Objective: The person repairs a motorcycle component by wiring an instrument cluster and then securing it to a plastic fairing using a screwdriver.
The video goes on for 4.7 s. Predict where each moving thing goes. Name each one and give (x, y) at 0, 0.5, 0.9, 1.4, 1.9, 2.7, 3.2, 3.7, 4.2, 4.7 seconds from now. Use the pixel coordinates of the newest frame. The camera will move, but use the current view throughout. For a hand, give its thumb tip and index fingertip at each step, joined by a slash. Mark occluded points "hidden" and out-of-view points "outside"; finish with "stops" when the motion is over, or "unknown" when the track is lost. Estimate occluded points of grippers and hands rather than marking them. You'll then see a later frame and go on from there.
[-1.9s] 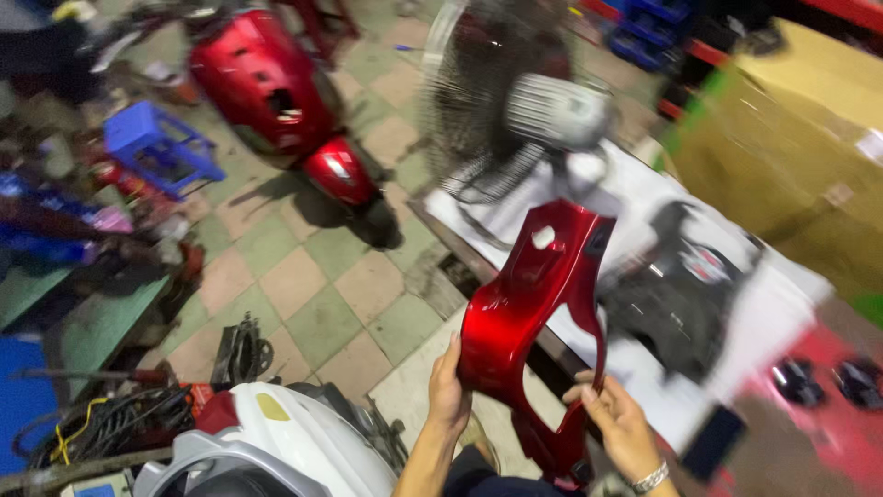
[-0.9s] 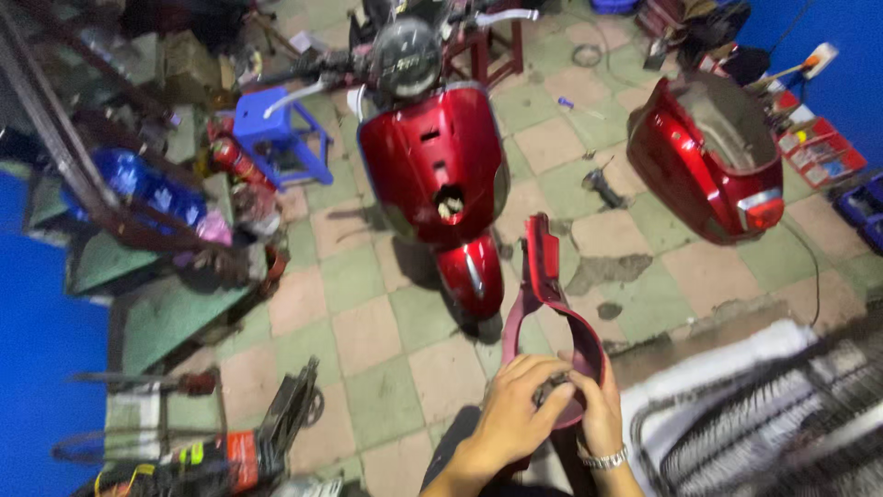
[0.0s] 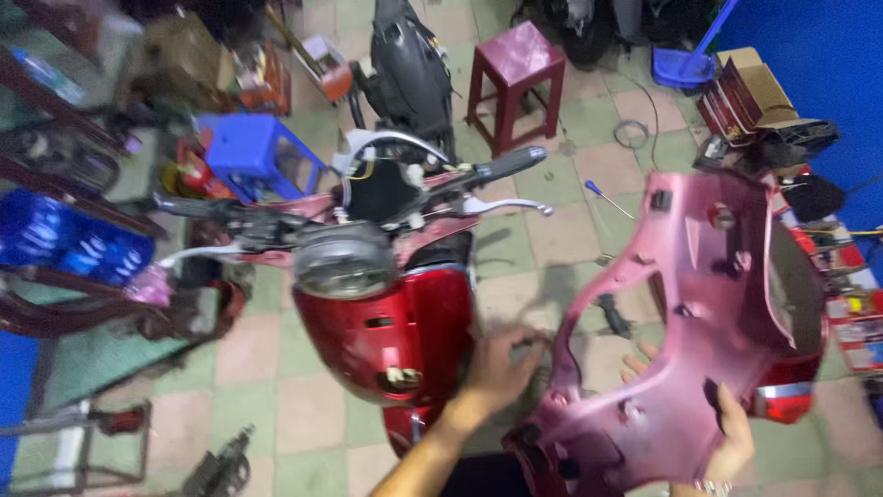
red plastic handlebar fairing: (683, 345) outside outside outside (373, 99) (356, 186) (341, 102) stops
black and white instrument cluster: (375, 191) (375, 191) (375, 191) (375, 191) (375, 191) (375, 191) (369, 186) (366, 161) (373, 139) (388, 130)
left hand: (542, 344)/(543, 336) (611, 162)/(597, 153) (584, 44)/(573, 46) (497, 40)/(484, 49) (457, 105)/(438, 124) (434, 132)/(428, 150) (383, 112)/(350, 131) (357, 86)/(348, 102) (371, 44)/(360, 56) (398, 122)/(405, 129)
right hand: (718, 379)/(663, 349) (732, 103)/(690, 111) (590, 29)/(574, 32) (470, 36)/(442, 42) (428, 186)/(420, 189) (422, 241)/(397, 224) (394, 169)/(393, 181) (361, 135)/(357, 153) (349, 128)/(363, 154) (336, 115)/(353, 125)

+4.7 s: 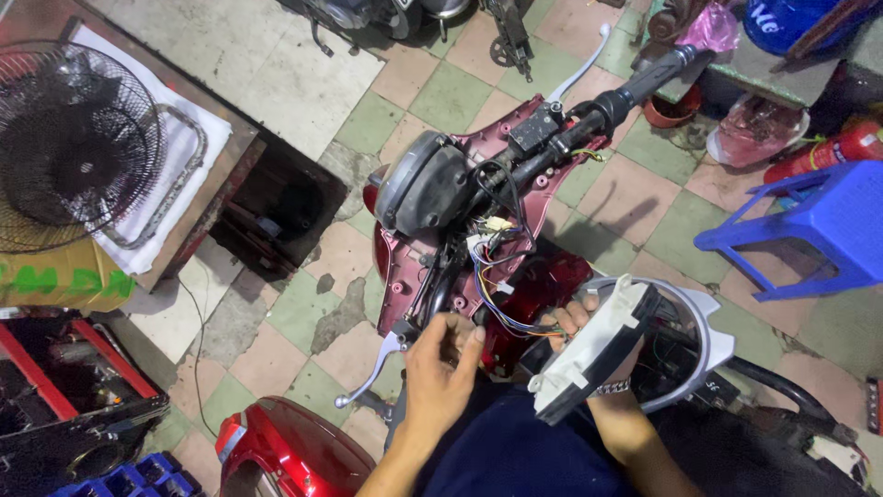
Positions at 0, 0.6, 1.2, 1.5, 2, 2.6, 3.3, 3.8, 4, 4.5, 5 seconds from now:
black and white instrument cluster: (593, 352) (580, 385) (536, 370) (549, 358) (542, 342) (531, 362) (531, 363) (532, 363) (531, 360) (523, 343) (521, 350)
left hand: (478, 330)/(470, 331) (494, 327)/(481, 320) (512, 328)/(499, 313) (510, 328)/(498, 313) (507, 333)/(490, 310) (501, 329)/(484, 306) (498, 326)/(480, 305) (490, 326)/(477, 309) (489, 322)/(478, 306) (463, 316)/(470, 300) (468, 315)/(473, 298)
right hand: (632, 301)/(595, 307) (604, 317)/(571, 341) (530, 307)/(500, 294) (525, 284)/(499, 282) (526, 304)/(497, 286) (521, 339)/(514, 311) (525, 338)/(515, 312) (531, 334)/(521, 305) (537, 331)/(526, 304) (548, 312)/(532, 291) (544, 314)/(527, 292)

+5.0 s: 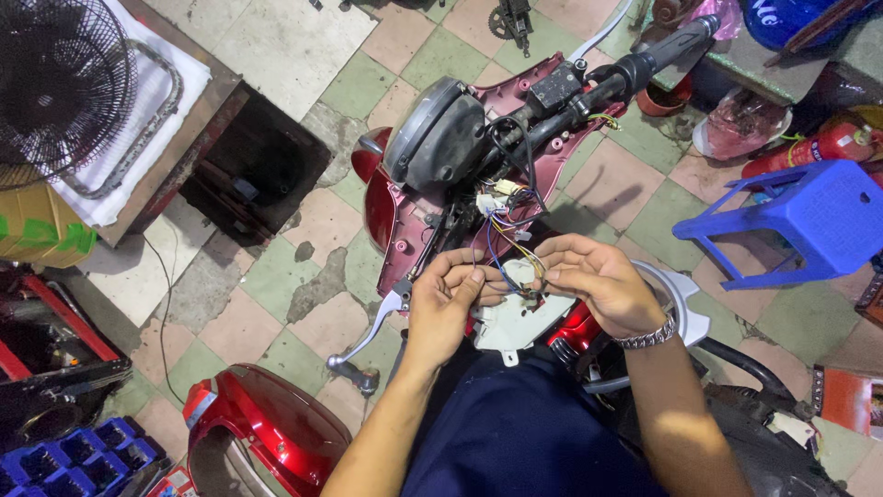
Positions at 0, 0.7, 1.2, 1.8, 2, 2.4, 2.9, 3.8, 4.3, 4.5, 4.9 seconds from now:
black and white instrument cluster: (521, 313) (525, 324) (526, 325) (529, 325) (548, 297) (566, 289) (557, 286) (550, 317) (541, 319) stops
left hand: (478, 271)/(483, 255) (505, 284)/(503, 296) (505, 280)/(506, 298) (520, 289)/(511, 290) (516, 271)/(516, 278) (536, 283)/(538, 257) (512, 283)/(512, 250) (510, 319)/(507, 302) (521, 328)/(485, 322) (515, 329)/(504, 328) (508, 328)/(511, 324)
right hand: (555, 273)/(538, 251) (547, 264)/(540, 247) (548, 262)/(539, 245) (526, 276)/(525, 248) (581, 262)/(620, 226) (578, 293)/(552, 271) (562, 291)/(548, 260) (558, 312)/(533, 294) (547, 313)/(534, 290) stops

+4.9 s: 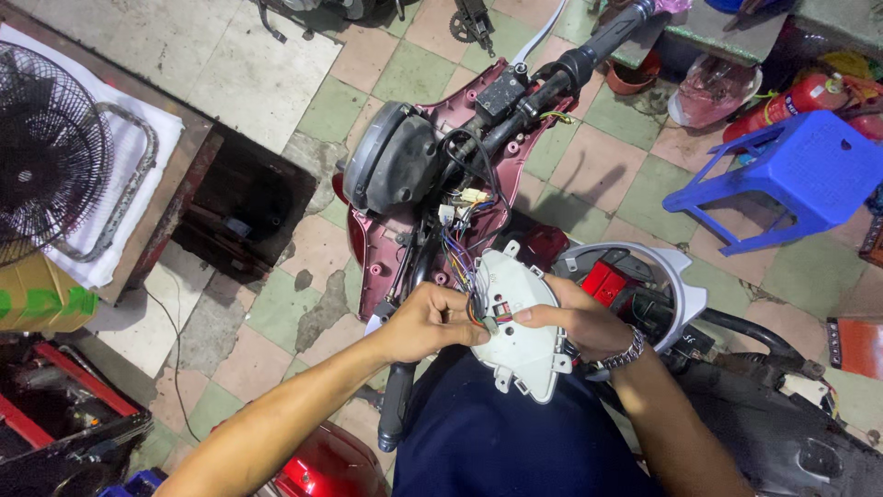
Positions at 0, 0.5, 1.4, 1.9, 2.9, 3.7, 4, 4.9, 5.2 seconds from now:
black and white instrument cluster: (515, 322) (513, 314) (520, 319) (538, 306) (530, 296) (525, 294) stops
left hand: (483, 340)/(486, 335) (489, 317)/(460, 333) (456, 285)/(451, 268) (443, 224)/(447, 206) (436, 258)/(433, 243) (453, 235)/(434, 240) (440, 240)/(434, 244) (440, 256)/(425, 243) (431, 241)/(422, 246)
right hand: (522, 314)/(504, 292) (519, 313)/(506, 297) (529, 324)/(521, 290) (551, 308)/(539, 282) (538, 309)/(537, 270) (531, 313)/(535, 274) (529, 312)/(535, 271) (528, 314)/(535, 279) (524, 316)/(532, 279)

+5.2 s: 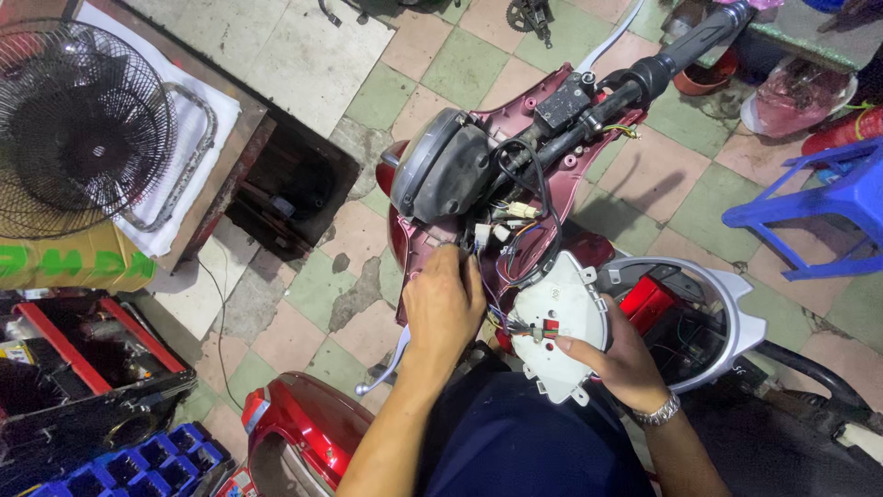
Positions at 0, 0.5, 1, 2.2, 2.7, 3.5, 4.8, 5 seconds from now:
black and white instrument cluster: (560, 326) (561, 326) (575, 330) (535, 326) (535, 326) (535, 326) (623, 365) (632, 368)
left hand: (472, 258)/(463, 262) (497, 231)/(473, 233) (500, 221)/(485, 222) (488, 245)/(462, 252) (495, 246)/(465, 248) (509, 320)/(494, 312) (562, 358)/(532, 307) (572, 344)/(558, 296)
right hand: (563, 342)/(574, 302) (564, 341)/(572, 300) (576, 339)/(579, 293) (549, 352)/(566, 317) (503, 239)/(478, 231) (505, 226)/(479, 223) (632, 379)/(635, 344) (644, 387)/(650, 346)

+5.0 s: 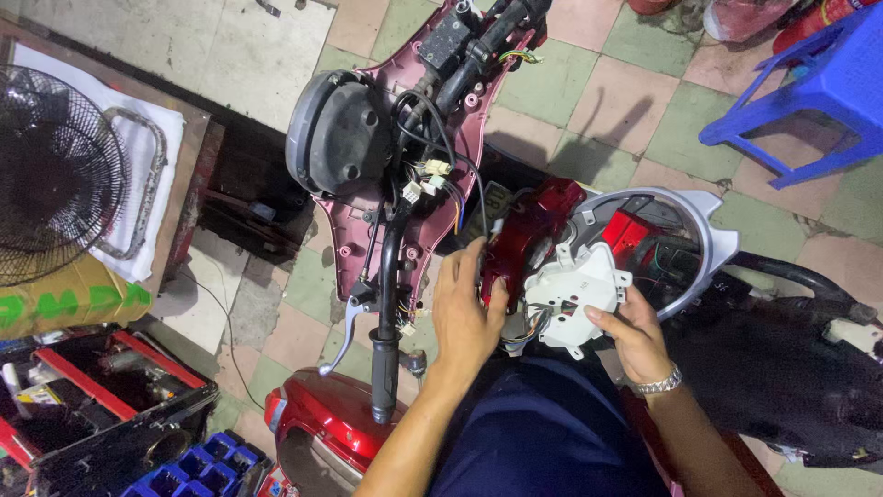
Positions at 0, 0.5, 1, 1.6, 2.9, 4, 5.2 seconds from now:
red plastic handlebar fairing: (527, 235) (527, 235) (527, 235) (535, 230) (584, 425) (574, 408) (570, 393)
black and white instrument cluster: (575, 297) (615, 299) (528, 280) (478, 337) outside outside outside
left hand: (498, 281)/(474, 236) (538, 323)/(527, 332) (551, 318)/(528, 286) (472, 340)/(471, 337) outside outside/(541, 477) outside/(491, 486)
right hand: (591, 313)/(595, 272) (624, 307)/(630, 298) (545, 309)/(543, 311) (543, 224)/(527, 227) (581, 450)/(573, 455) (587, 470)/(578, 445) (577, 464)/(569, 447)

